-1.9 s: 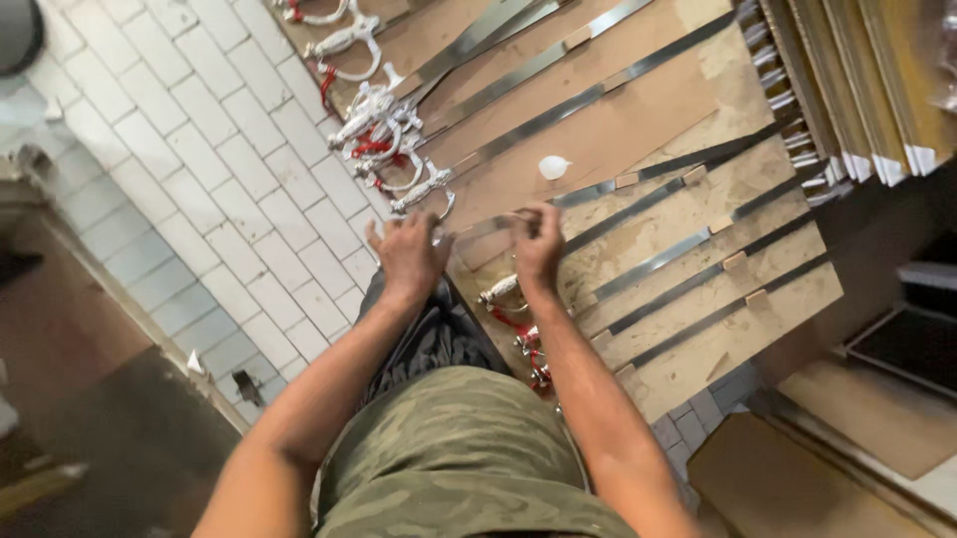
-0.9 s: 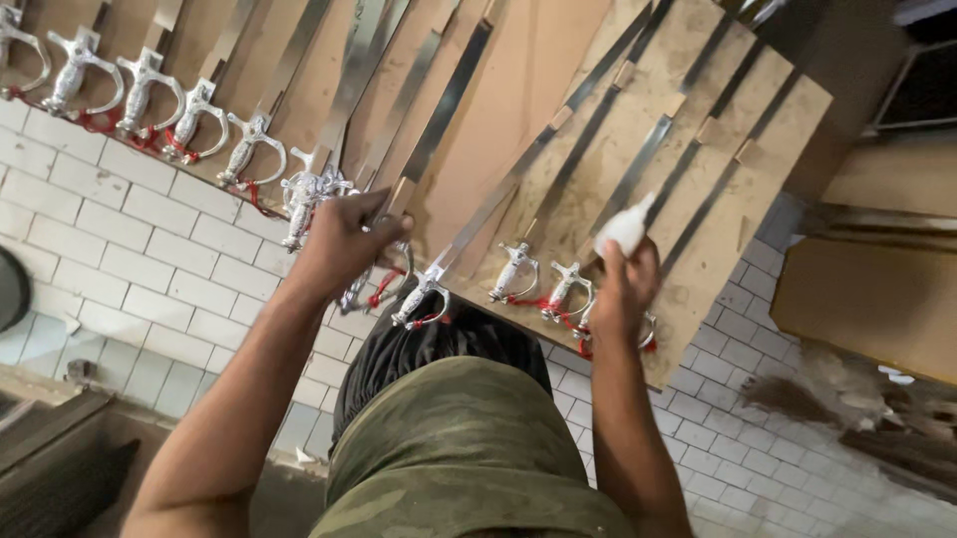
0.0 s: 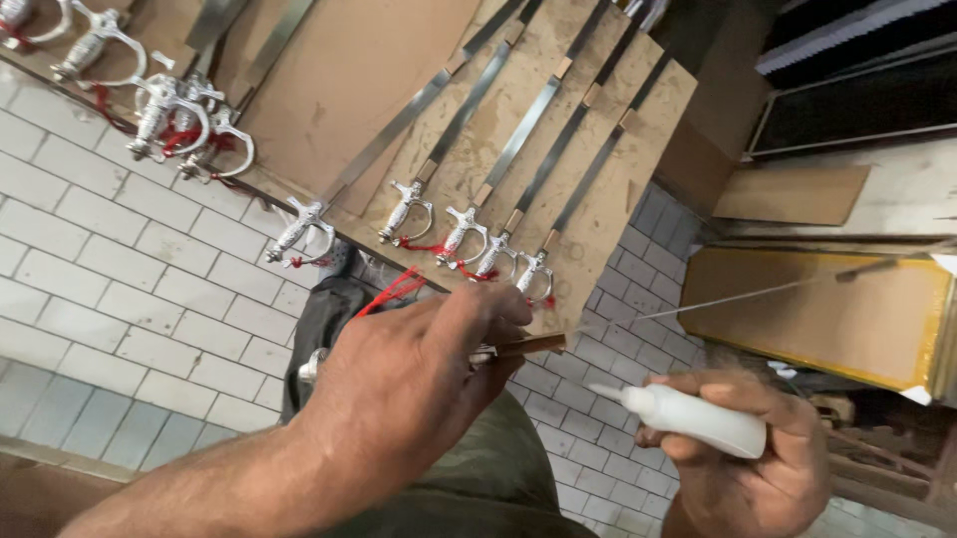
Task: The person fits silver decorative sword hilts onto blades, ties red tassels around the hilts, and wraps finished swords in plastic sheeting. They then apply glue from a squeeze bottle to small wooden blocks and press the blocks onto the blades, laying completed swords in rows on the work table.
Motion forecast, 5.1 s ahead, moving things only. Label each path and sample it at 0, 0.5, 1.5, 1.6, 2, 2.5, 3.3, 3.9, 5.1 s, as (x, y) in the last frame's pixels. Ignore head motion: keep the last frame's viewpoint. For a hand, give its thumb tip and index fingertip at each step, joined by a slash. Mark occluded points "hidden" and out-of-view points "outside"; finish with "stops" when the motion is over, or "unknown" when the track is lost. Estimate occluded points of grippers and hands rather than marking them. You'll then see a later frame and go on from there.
sword with silver hilt and red tassel: (643, 317) (665, 341) (495, 182) (487, 200) (487, 192) (490, 198) (512, 218) (511, 198) (446, 104)
white glue squeeze bottle: (694, 418) (648, 419) (498, 290) (456, 282) (414, 278) (449, 288) (512, 417) (534, 404) (429, 377)
left hand: (509, 367)/(512, 310) (525, 364)/(528, 319) (313, 231)/(352, 278) (304, 238)/(354, 271) (282, 237)/(337, 276) (293, 243)/(343, 275) (260, 301)/(299, 286) (286, 278)/(331, 262) (307, 267)/(352, 183)
right hand: (673, 434)/(710, 388) (616, 421)/(672, 392) (510, 329)/(569, 252) (470, 317)/(544, 237) (422, 316)/(519, 236) (448, 309)/(563, 260) (588, 371)/(532, 343) (582, 388)/(601, 346) (423, 428)/(474, 388)

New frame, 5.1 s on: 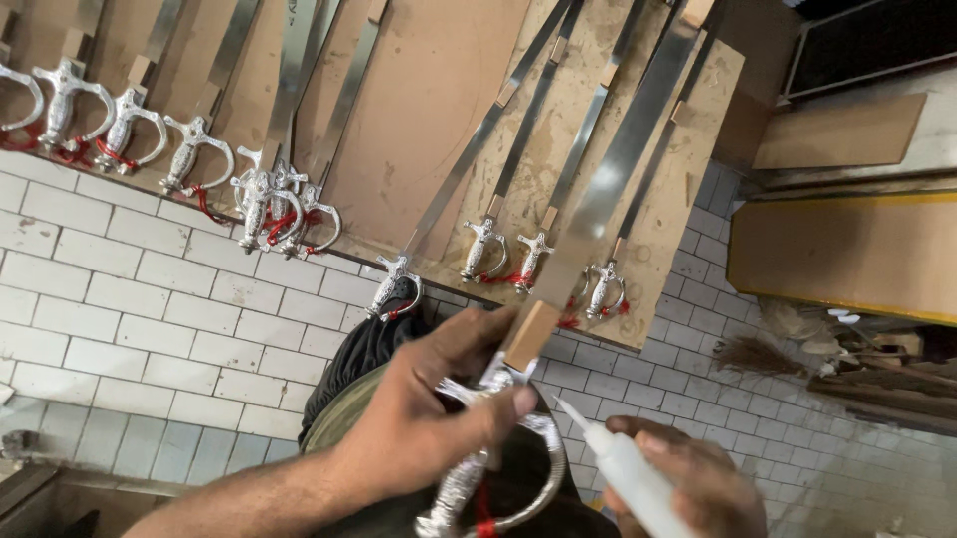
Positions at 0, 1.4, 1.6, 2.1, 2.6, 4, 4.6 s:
sword with silver hilt and red tassel: (589, 217) (625, 223) (621, 223) (546, 204) (367, 198) (543, 233) (559, 321)
white glue squeeze bottle: (636, 478) (613, 408) (607, 412) (598, 362) hidden (378, 158) (378, 158)
left hand: (522, 404)/(522, 307) (512, 396)/(523, 349) (498, 384)/(513, 351) (446, 374)/(461, 347) (330, 398)/(349, 370) (423, 417)/(423, 356) (440, 477)/(430, 425)
right hand: (615, 504)/(666, 475) (638, 429)/(621, 369) (633, 434)/(615, 375) (621, 376)/(599, 327) (447, 162)/(454, 154) (492, 378)/(495, 353) (522, 423)/(528, 395)

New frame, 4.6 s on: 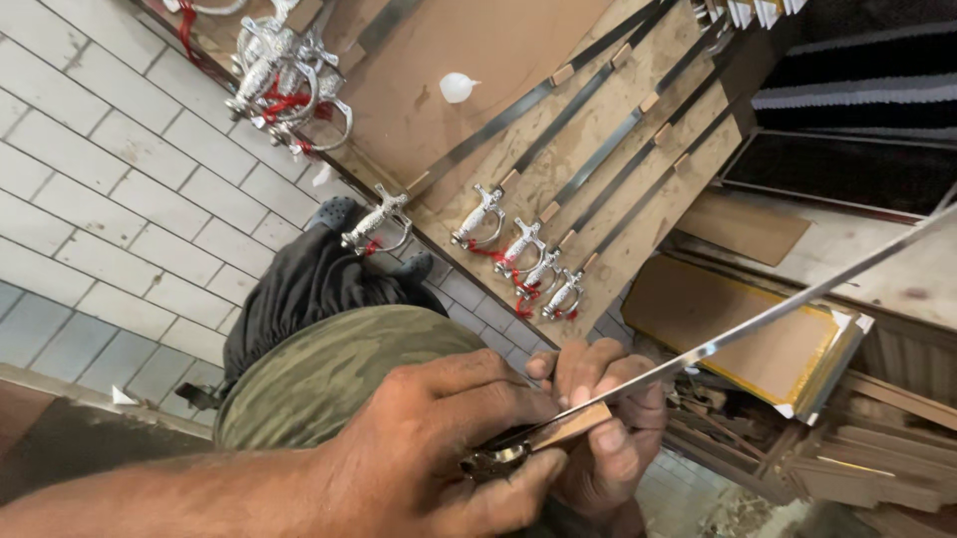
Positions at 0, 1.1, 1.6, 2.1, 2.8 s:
sword with silver hilt and red tassel: (703, 351) (719, 338) (732, 342) (737, 333) (747, 328)
left hand: (549, 470)/(555, 416) (536, 457)/(540, 415) (541, 458)/(549, 414) (551, 444)/(552, 407) (567, 445)/(555, 412)
right hand: (603, 428)/(598, 399) (599, 416)/(602, 385) (605, 419)/(616, 388) (606, 408)/(617, 387) (606, 407)/(619, 389)

